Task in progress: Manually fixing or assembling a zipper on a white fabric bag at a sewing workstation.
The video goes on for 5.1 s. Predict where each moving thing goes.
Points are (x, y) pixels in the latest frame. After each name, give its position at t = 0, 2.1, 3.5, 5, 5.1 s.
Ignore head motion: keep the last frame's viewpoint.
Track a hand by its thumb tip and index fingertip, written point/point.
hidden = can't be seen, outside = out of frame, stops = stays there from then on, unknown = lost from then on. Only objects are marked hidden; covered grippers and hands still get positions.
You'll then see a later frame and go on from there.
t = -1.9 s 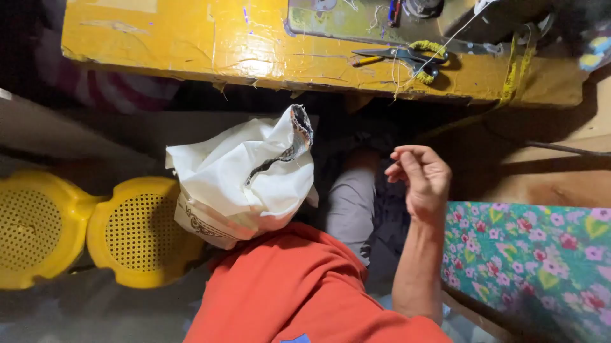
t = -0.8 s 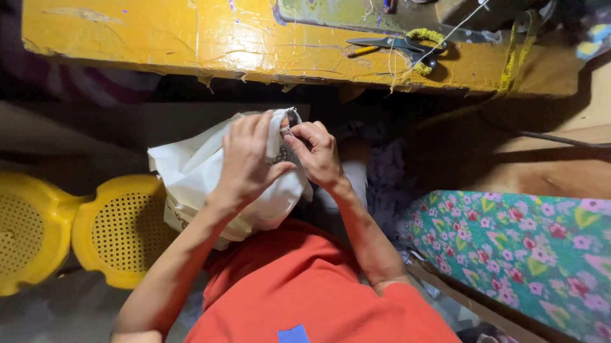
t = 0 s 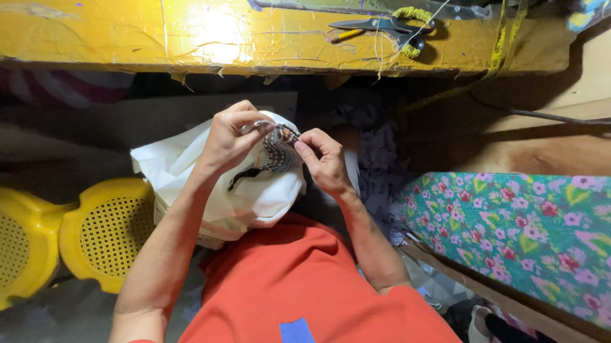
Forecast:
small black thread snips with red end: hidden hidden (275, 133) (282, 158) (283, 157)
left hand: (271, 125)/(273, 123) (273, 133)/(275, 123) (280, 142)/(282, 135) (263, 129)/(271, 124) (267, 129)/(272, 123)
right hand: (298, 141)/(295, 148) outside (286, 140)/(289, 139) (266, 163)/(282, 151) (250, 166)/(273, 155)

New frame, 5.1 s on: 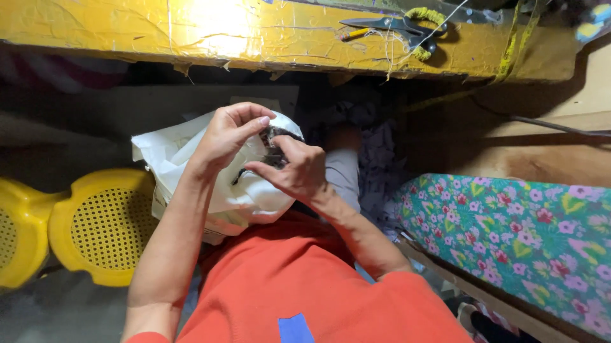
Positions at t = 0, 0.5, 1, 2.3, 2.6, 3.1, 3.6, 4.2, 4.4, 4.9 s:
small black thread snips with red end: (294, 152) (297, 146) (310, 141) (288, 135) (298, 138) (307, 142) (295, 141) (292, 133) stops
left hand: (270, 121)/(275, 114) (272, 122)/(271, 106) (277, 125)/(278, 107) (278, 126)/(279, 111) (277, 124)/(277, 111) (283, 131)/(283, 120) (282, 127)/(283, 125) stops
right hand: (251, 159)/(275, 148) (274, 144)/(283, 155) (290, 140)/(300, 135) (282, 136)/(293, 149) (284, 140)/(293, 138) (297, 146)/(298, 149) (286, 142)/(296, 146) (288, 137)/(298, 147) stops

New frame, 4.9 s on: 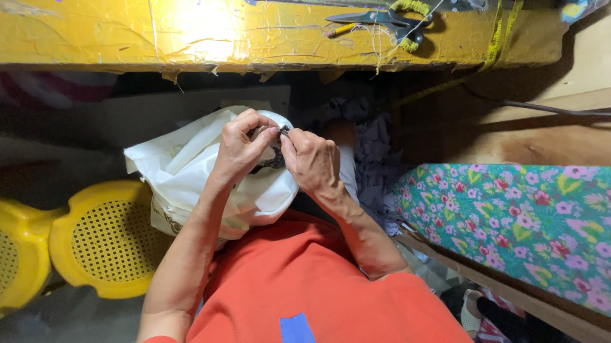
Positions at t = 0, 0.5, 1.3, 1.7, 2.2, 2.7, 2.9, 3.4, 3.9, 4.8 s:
small black thread snips with red end: (286, 133) (288, 138) (289, 133) (297, 140) (304, 139) (290, 140) (291, 139) (297, 140) (302, 154) (302, 179)
left hand: (275, 129)/(277, 129) (273, 129)/(276, 129) (278, 131)/(281, 130) (277, 130)/(280, 129) (275, 123)/(278, 121) (276, 127)/(280, 122) (277, 128)/(280, 123) (276, 128)/(278, 123) (250, 107)/(254, 104) (226, 102)/(230, 98)
right hand: (282, 137)/(294, 149) (283, 140)/(294, 151) (285, 135)/(296, 147) (283, 141)/(292, 140) (287, 137)/(295, 130) (283, 138)/(289, 142) (284, 138)/(291, 145) (284, 140)/(294, 141) (292, 156)/(295, 160) (289, 182)/(292, 181)

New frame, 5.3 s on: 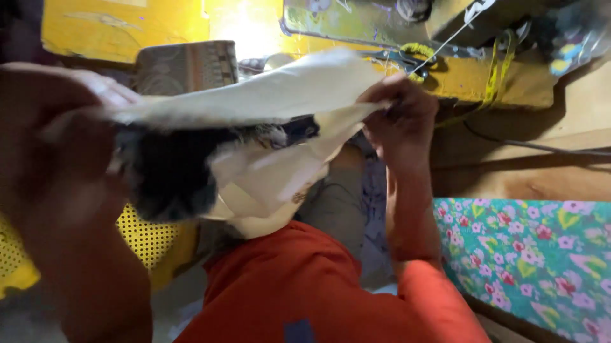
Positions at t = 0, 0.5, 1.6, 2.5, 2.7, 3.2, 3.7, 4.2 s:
white fabric bag with patterned lining: (250, 138) (286, 160) (279, 162) (279, 165) (276, 166) (287, 169) stops
small black thread snips with red end: (333, 132) (357, 77) (299, 155) (296, 136) (304, 133) (323, 126) (318, 129) (305, 125)
left hand: (112, 134)/(116, 121) (217, 147)/(219, 139) (224, 148)/(228, 142) (226, 147)/(233, 141) (224, 138)/(233, 131) (265, 132)/(267, 133) (285, 137)/(286, 137) (291, 143)/(290, 139)
right hand: (369, 102)/(379, 95) (342, 92)/(332, 67) (282, 151)/(278, 146) (281, 130)/(282, 130) (294, 141)/(293, 140) (304, 134)/(304, 134) (294, 134)/(296, 124) (288, 121)/(294, 125)

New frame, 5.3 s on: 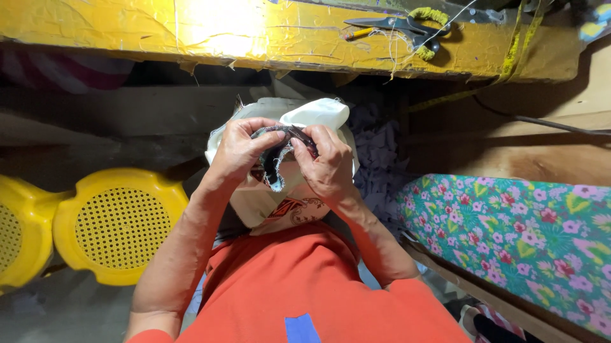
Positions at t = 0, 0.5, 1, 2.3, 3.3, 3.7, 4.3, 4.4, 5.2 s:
white fabric bag with patterned lining: (284, 170) (285, 170) (282, 169) (268, 161) (266, 157) stops
small black thread snips with red end: (305, 139) (292, 133) (312, 131) (290, 164) (263, 156) (259, 156) (257, 155) stops
left hand: (289, 138)/(287, 129) (291, 141)/(290, 133) (282, 142)/(286, 133) (244, 160)/(246, 163) (254, 160)/(249, 155) (253, 159)/(249, 155) (252, 158)/(247, 154) (253, 158)/(248, 155) (254, 162)/(249, 157)
right hand: (293, 140)/(301, 139) (291, 137)/(292, 142) (292, 140)/(297, 127) (274, 166)/(278, 156) (263, 161)/(267, 161) (263, 163)/(269, 162) (261, 161)/(265, 161) stops

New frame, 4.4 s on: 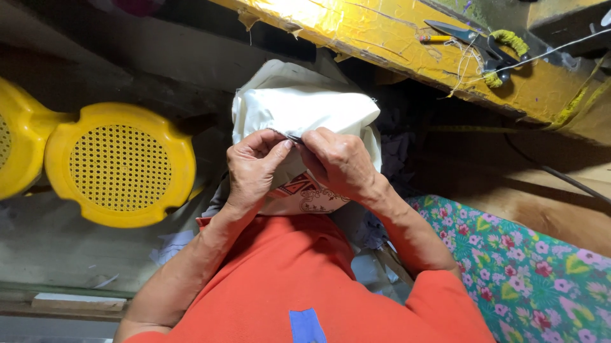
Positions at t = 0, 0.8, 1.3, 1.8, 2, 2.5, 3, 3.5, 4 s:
small black thread snips with red end: (298, 141) (295, 140) (292, 140) (291, 139) (288, 137) stops
right hand: (301, 148)/(305, 149) (297, 148)/(302, 149) (296, 146)/(299, 149) (294, 146)/(301, 149) (293, 144)/(296, 149) stops

